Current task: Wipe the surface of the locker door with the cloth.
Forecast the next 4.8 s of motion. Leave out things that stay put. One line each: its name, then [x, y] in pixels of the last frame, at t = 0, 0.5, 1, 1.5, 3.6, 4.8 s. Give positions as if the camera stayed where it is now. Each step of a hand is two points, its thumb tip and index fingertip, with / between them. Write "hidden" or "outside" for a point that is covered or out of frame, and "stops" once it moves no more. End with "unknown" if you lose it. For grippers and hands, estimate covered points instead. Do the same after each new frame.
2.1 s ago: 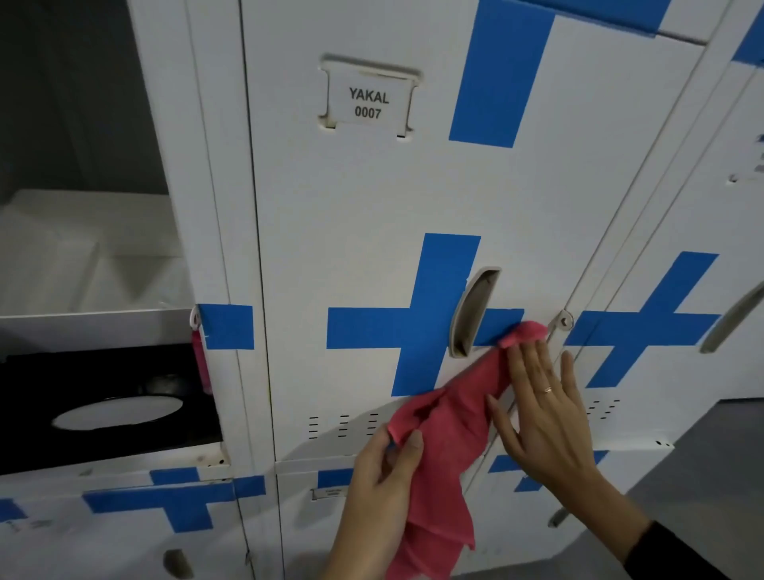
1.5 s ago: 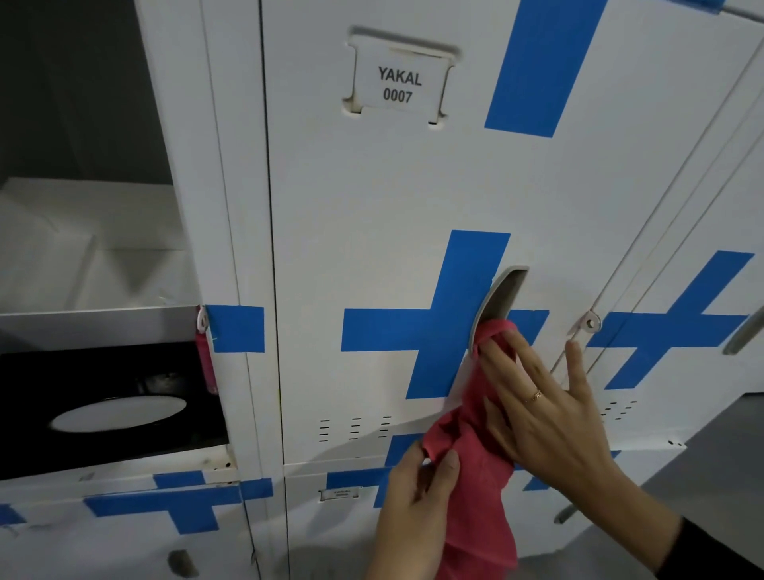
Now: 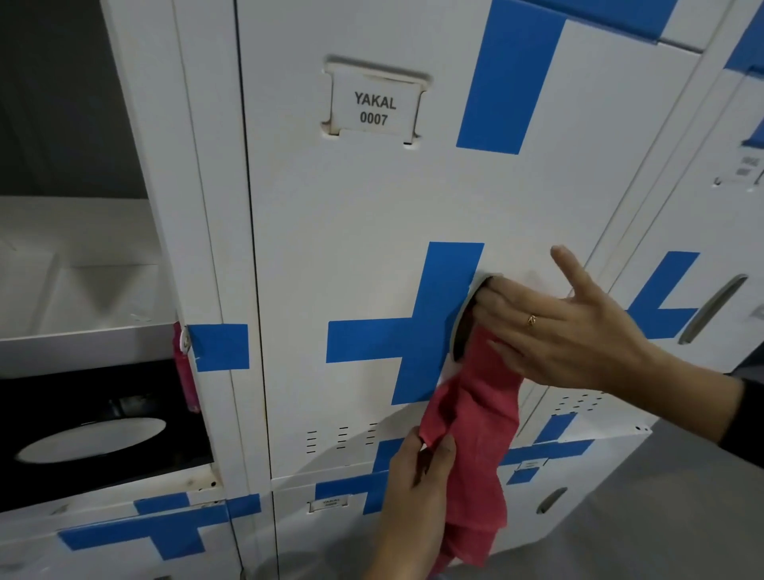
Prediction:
pink cloth: [477, 437] [479, 462] [480, 429] [477, 422] [435, 454] [437, 455]
left hand: [450, 426]/[437, 406] [457, 437]/[446, 419] [462, 434]/[451, 413] [461, 437]/[449, 418] [412, 447]/[398, 428] unknown
right hand: [498, 321]/[491, 281] [511, 376]/[486, 340] [474, 354]/[478, 293] [500, 342]/[512, 283] [447, 389]/[475, 341] [445, 379]/[457, 325]

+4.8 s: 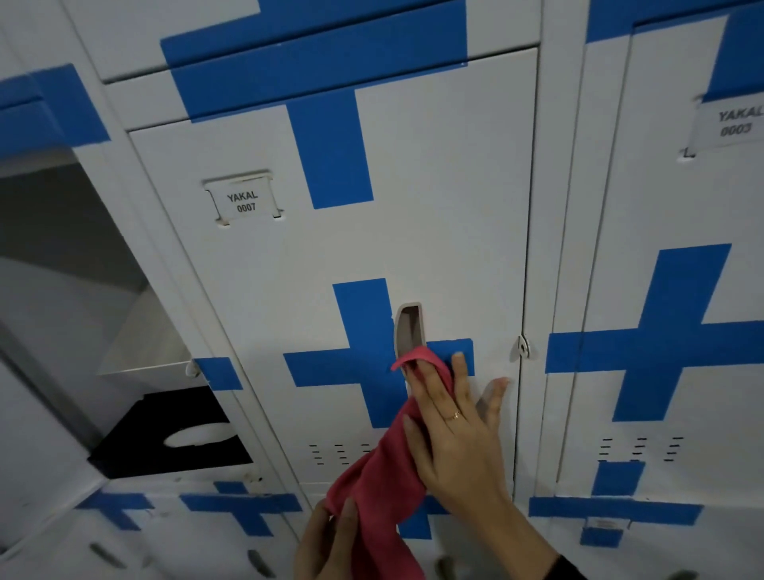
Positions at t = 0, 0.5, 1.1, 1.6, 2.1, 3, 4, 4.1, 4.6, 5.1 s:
pink cloth: [382, 478] [362, 474] [345, 478] [378, 497] [366, 508] [400, 487] [365, 492] [368, 491] [389, 486] [392, 472]
right hand: [407, 406]/[415, 353] [362, 362]/[412, 314] [378, 384]/[403, 327] [417, 427]/[421, 375] [444, 443]/[436, 402] [450, 409]/[481, 347] [417, 385]/[431, 356] [419, 390]/[431, 358] [466, 416]/[438, 387] [449, 409]/[478, 352]

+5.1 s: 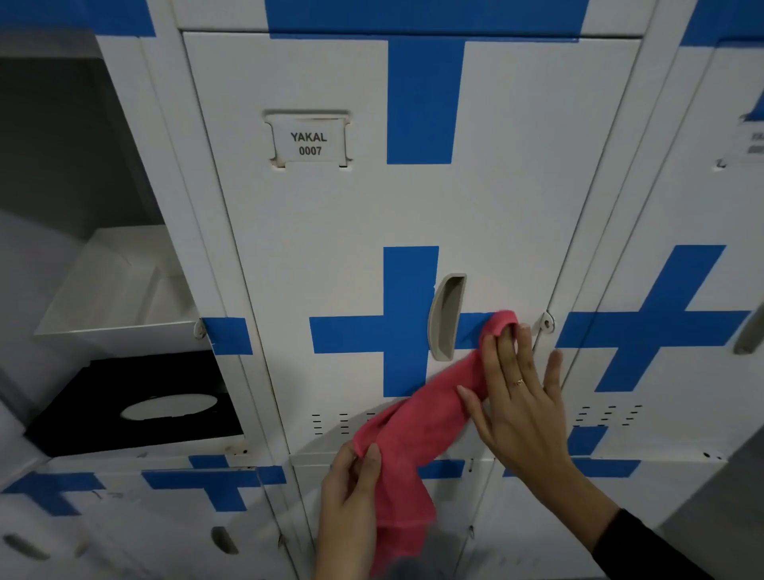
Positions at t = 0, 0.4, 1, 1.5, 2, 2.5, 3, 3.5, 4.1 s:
pink cloth: [415, 437] [409, 471] [473, 548] [519, 536] [472, 471] [403, 466] [373, 469] [458, 452] [371, 551]
left hand: [380, 438]/[383, 423] [384, 465]/[389, 446] [485, 551]/[480, 516] [392, 509]/[395, 501] [332, 511]/[339, 498] [315, 506]/[325, 503] [295, 510]/[308, 502] [281, 512]/[292, 504] [290, 508]/[300, 504]
right hand: [465, 378]/[498, 326] [458, 429]/[468, 383] outside [533, 533]/[530, 525] [454, 469]/[470, 469] [367, 475]/[402, 452] [353, 493]/[370, 451] [436, 450]/[473, 442] [396, 518]/[389, 504]

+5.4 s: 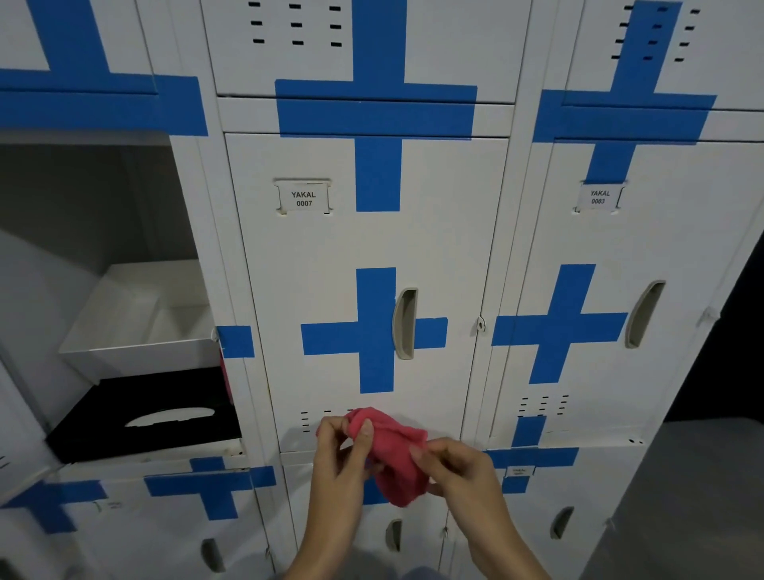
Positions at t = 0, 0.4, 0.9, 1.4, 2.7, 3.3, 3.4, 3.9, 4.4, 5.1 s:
pink cloth: [392, 452] [413, 460] [424, 393] [405, 391] [355, 435] [343, 413] [342, 424] [389, 415] [392, 405] [385, 365]
left hand: [369, 421]/[369, 423] [367, 471]/[361, 463] [411, 444]/[419, 439] [383, 443]/[382, 429] [336, 468]/[336, 456] [307, 447]/[308, 433] [306, 449]/[308, 436] [347, 450]/[352, 436] [354, 440]/[358, 424] [347, 424]/[349, 406]
right hand: [412, 446]/[407, 456] [408, 386]/[404, 372] [426, 310]/[426, 291] [394, 348]/[416, 307] [350, 413]/[372, 372] [346, 388]/[367, 340] [355, 407]/[373, 360] [404, 372]/[424, 334] [410, 362]/[424, 326] [389, 312]/[417, 274]

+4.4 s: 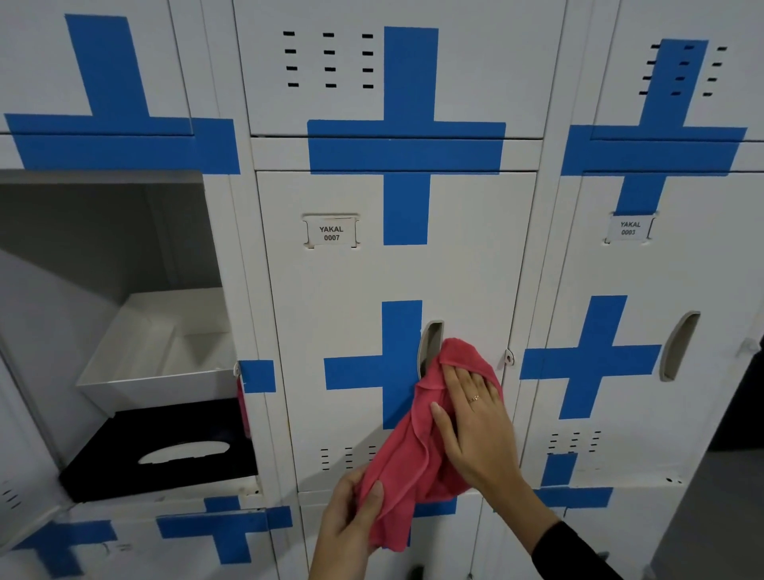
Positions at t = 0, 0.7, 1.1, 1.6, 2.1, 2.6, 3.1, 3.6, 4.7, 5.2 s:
pink cloth: [420, 445] [413, 403] [396, 459] [433, 420] [435, 492] [435, 420] [420, 463] [438, 495] [410, 410] [404, 461]
left hand: [382, 484]/[384, 465] [375, 468]/[376, 447] [372, 495]/[375, 479] [397, 485]/[397, 465] [425, 528]/[422, 510] [394, 486]/[393, 468] [402, 502]/[398, 489] [416, 552]/[414, 532] [372, 479]/[373, 463] [378, 501]/[380, 482]
right hand: [437, 398]/[449, 359] [416, 347]/[443, 307] [398, 434]/[411, 392] [430, 370]/[459, 329] [437, 467]/[441, 417] [428, 367]/[454, 328] [421, 434]/[423, 388] [440, 461]/[459, 414] [404, 357]/[434, 313] [410, 433]/[413, 389]

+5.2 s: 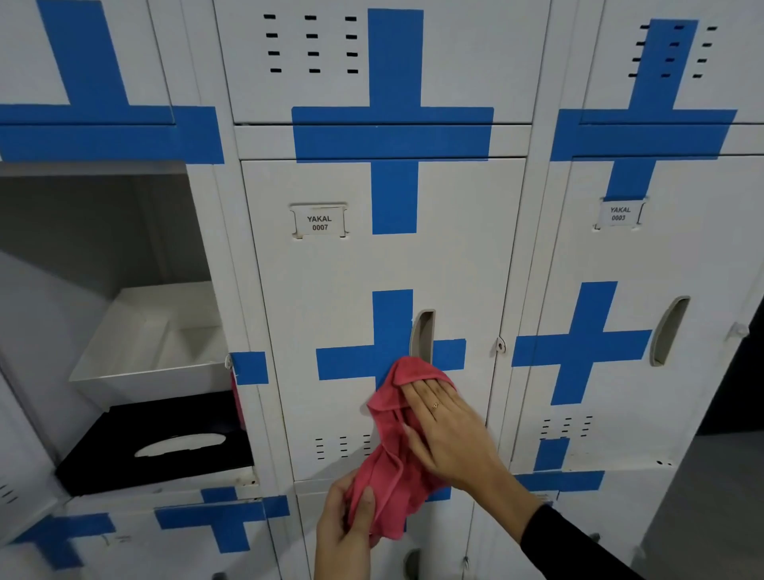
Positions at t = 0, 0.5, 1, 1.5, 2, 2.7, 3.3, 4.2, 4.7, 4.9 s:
pink cloth: [396, 448] [398, 440] [394, 456] [394, 465] [418, 432] [389, 473] [382, 417] [427, 450] [402, 433] [402, 441]
left hand: [371, 487]/[373, 469] [372, 487]/[373, 472] [375, 473]/[374, 460] [363, 479]/[363, 462] [371, 473]/[372, 458] [363, 479]/[363, 463] [357, 453]/[357, 437] [373, 482]/[378, 468] [365, 474]/[368, 459] [369, 482]/[372, 467]
right hand: [403, 421]/[405, 378] [392, 409]/[407, 361] [396, 408]/[406, 364] [439, 401]/[430, 390] [424, 392]/[443, 344] [397, 462]/[411, 413] [381, 393]/[393, 345] [450, 397]/[475, 355] [407, 391]/[429, 342] [398, 408]/[426, 356]

